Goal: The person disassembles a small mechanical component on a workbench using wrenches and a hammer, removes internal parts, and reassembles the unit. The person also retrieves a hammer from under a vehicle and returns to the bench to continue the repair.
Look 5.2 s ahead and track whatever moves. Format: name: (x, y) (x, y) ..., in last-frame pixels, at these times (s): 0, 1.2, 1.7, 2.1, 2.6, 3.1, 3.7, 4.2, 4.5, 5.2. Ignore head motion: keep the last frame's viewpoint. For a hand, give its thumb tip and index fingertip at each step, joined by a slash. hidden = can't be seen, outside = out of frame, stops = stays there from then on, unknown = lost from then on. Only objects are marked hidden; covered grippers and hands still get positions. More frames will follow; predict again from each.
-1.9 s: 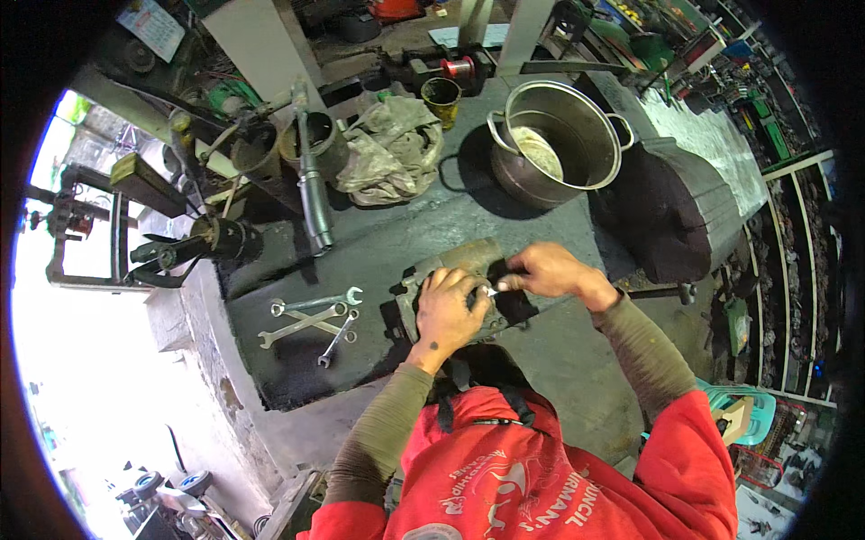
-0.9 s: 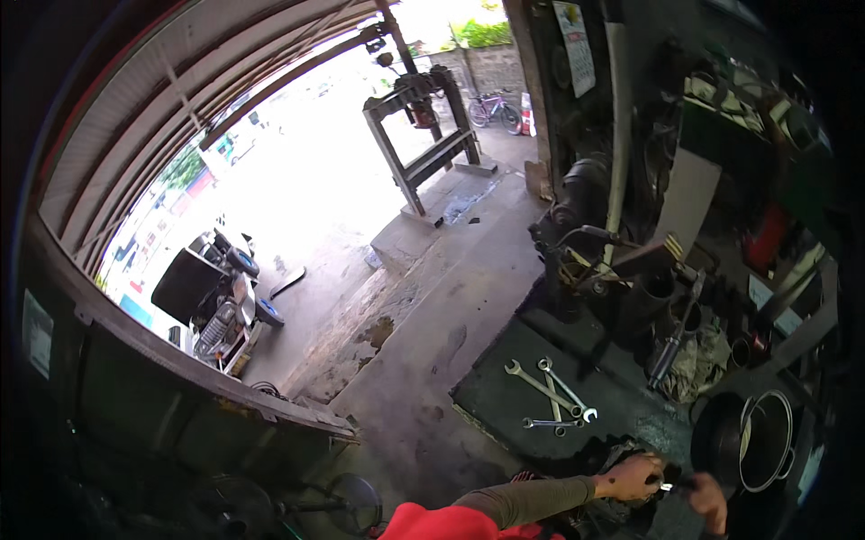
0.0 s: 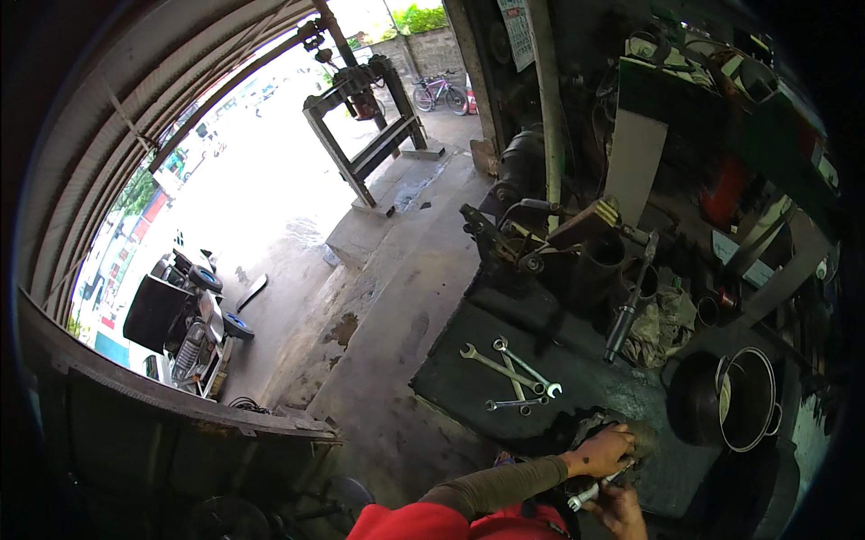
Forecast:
silver combination wrench: (595, 490) (598, 490) (650, 453) (601, 495) (592, 479) (649, 436) (605, 494) (677, 425) (651, 484) (640, 468)
left hand: (628, 464)/(629, 456) (629, 463)/(629, 453) (620, 458)/(621, 451) (624, 455)/(623, 448) (618, 458)/(619, 450) (623, 440)/(620, 439) (621, 457)/(619, 449) (613, 467)/(624, 456) (613, 466)/(623, 454) (614, 474)/(626, 460)
right hand: (608, 485)/(603, 476) (607, 481)/(602, 476) (640, 462)/(639, 454) (598, 481)/(594, 481) (599, 468)/(590, 466) (647, 438)/(643, 429) (606, 476)/(600, 474) (671, 429)/(671, 424) (628, 477)/(637, 464) (622, 467)/(620, 467)

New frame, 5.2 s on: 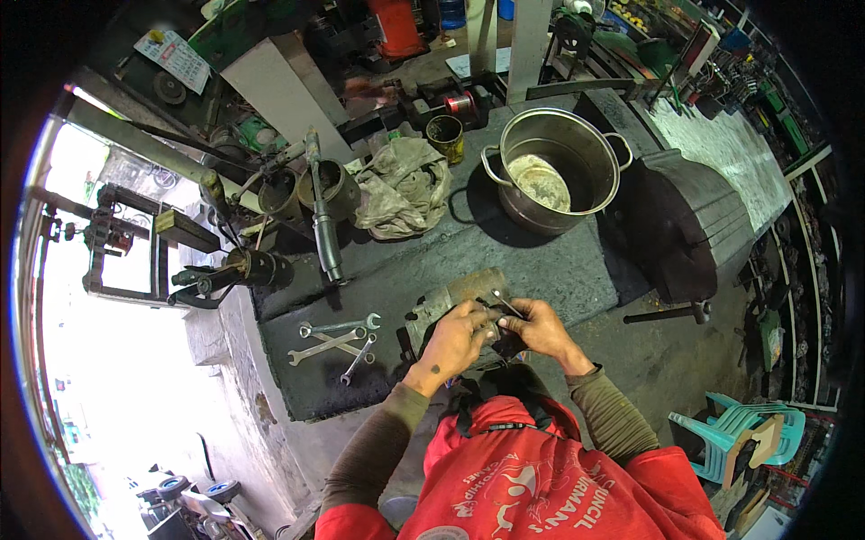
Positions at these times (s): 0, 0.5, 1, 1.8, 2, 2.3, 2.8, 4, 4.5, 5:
grey metal starter motor: (457, 310) (461, 308) (459, 308) (461, 316) (457, 316) (466, 311) (465, 321) (444, 339) (439, 342) (426, 344)
silver combination wrench: (514, 309) (511, 309) (506, 309) (522, 326) (558, 313) (572, 287) (572, 277) stops
small copper nut: hidden (494, 322) (491, 322) (492, 300) (534, 292) hidden hidden (537, 293) stops
left hand: (494, 336)/(493, 316) (496, 337)/(489, 314) (493, 326)/(479, 316) (496, 299)/(492, 290) (531, 293)/(534, 280) (533, 287)/(542, 271) (447, 366)/(463, 362) (452, 365)/(433, 330) (443, 364)/(431, 335) (425, 392)/(420, 335)
right hand: (502, 321)/(502, 320) (500, 322)/(498, 317) (496, 321)/(496, 319) (510, 334)/(504, 320) (551, 329)/(552, 307) (578, 312)/(577, 279) (513, 295)/(509, 273) (478, 361)/(489, 306) (478, 364)/(483, 308) (466, 366)/(473, 309)

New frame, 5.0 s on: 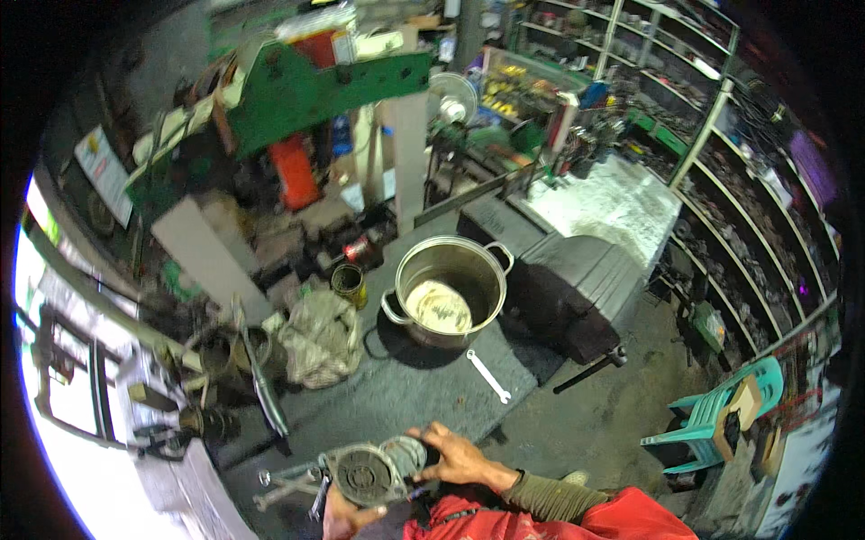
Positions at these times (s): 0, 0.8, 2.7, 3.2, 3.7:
grey metal starter motor: (376, 470) hidden hidden (369, 477) (356, 465)
Y-shaped socket wrench: hidden hidden (601, 126) (629, 150) (676, 211)
left hand: (388, 509)/(369, 463) (383, 477)/(329, 448) unknown
right hand: (417, 479)/(408, 431) (493, 447)/(494, 422) (587, 134)/(589, 132) (620, 149)/(626, 145) (689, 186)/(681, 178)

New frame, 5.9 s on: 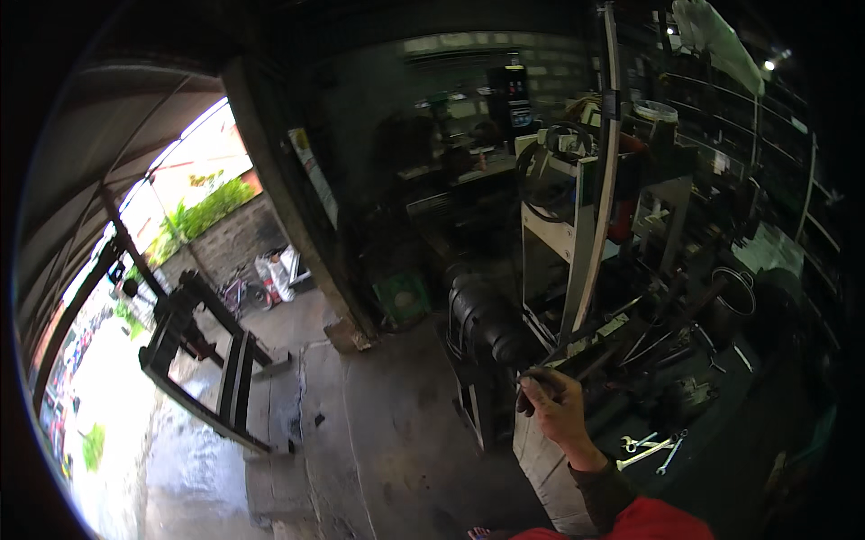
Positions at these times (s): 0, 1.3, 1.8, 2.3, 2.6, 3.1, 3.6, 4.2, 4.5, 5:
black power cord with plug: hidden (570, 174) (468, 118) (460, 164) (461, 184) (444, 195) (402, 203) (315, 273) (300, 275) (280, 277)
left hand: outside (407, 295)/(409, 294) (415, 252)/(419, 253) (444, 167)/(448, 165) (440, 189)/(450, 180) (435, 206)/(445, 202) (394, 234)/(395, 230) (313, 276)/(317, 272) (298, 275)/(302, 272) (278, 274)/(281, 277)
right hand: (521, 382)/(516, 384) (572, 207)/(585, 212) (459, 143)/(461, 130) (465, 189)/(469, 182) (595, 145)/(608, 137) (649, 154)/(659, 152) (425, 168)/(428, 162) (318, 273)/(317, 266) (330, 248)/(334, 243) (301, 187)/(305, 175)

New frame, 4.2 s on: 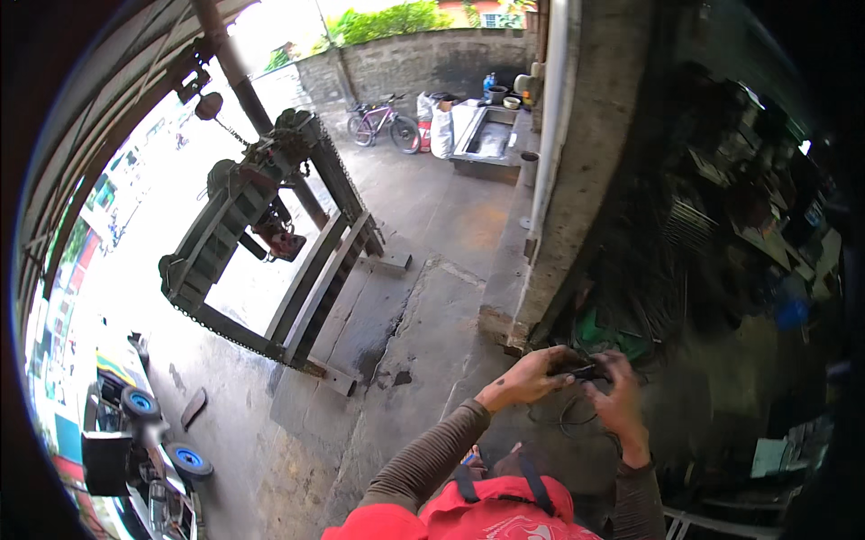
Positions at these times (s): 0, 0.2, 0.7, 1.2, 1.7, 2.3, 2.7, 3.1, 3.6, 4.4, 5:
black power cord with plug: (578, 371) (534, 306) (472, 219) (499, 260) (502, 258) (507, 264) (611, 436) (611, 436) (611, 436) hidden hidden
left hand: (573, 383)/(580, 363) (533, 311)/(540, 296) (472, 213)/(473, 216) (520, 253)/(517, 260) (522, 253)/(517, 261) (526, 260)/(523, 264) (487, 259)/(485, 261) (533, 381)/(532, 370) (561, 513)/(561, 506) outside unknown
right hand: (588, 387)/(593, 362) (633, 323)/(641, 308) (679, 145)/(703, 129) (652, 163)/(678, 146) (655, 175)/(676, 160) (648, 176)/(665, 165) (623, 158)/(638, 153) (564, 459)/(567, 461) outside outside unknown

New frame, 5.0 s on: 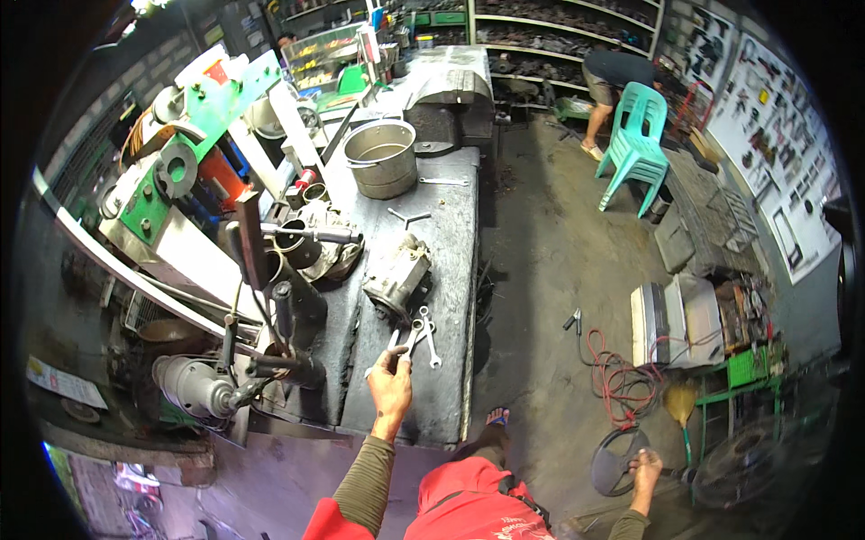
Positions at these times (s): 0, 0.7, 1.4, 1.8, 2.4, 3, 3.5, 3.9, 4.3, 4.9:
grey metal starter motor: (397, 277) (397, 277) (394, 282) (398, 272) (432, 212) (417, 227) (416, 229) (414, 210) (411, 218) (412, 221)
Y-shaped socket wrench: (407, 220) (407, 220) (407, 220) (406, 220) (421, 175) (428, 144) (412, 164) (410, 173) (407, 170) (403, 178)
left hand: (406, 356)/(407, 349) (448, 308)/(441, 305) (371, 304)/(376, 310) (387, 298)/(389, 311) (448, 237)/(419, 240) (436, 241)/(410, 249) (437, 241)/(405, 239) (425, 219)/(375, 213) (422, 208)/(409, 214) (421, 214)/(411, 219)
right hand: (642, 450)/(640, 451) (613, 300)/(614, 301) (459, 226)/(451, 229) (414, 230)/(404, 233) (426, 195)/(420, 195) (428, 159)/(422, 157) (423, 190)/(407, 185) (425, 192)/(415, 198) (423, 193)/(408, 197) (416, 191)/(409, 192)

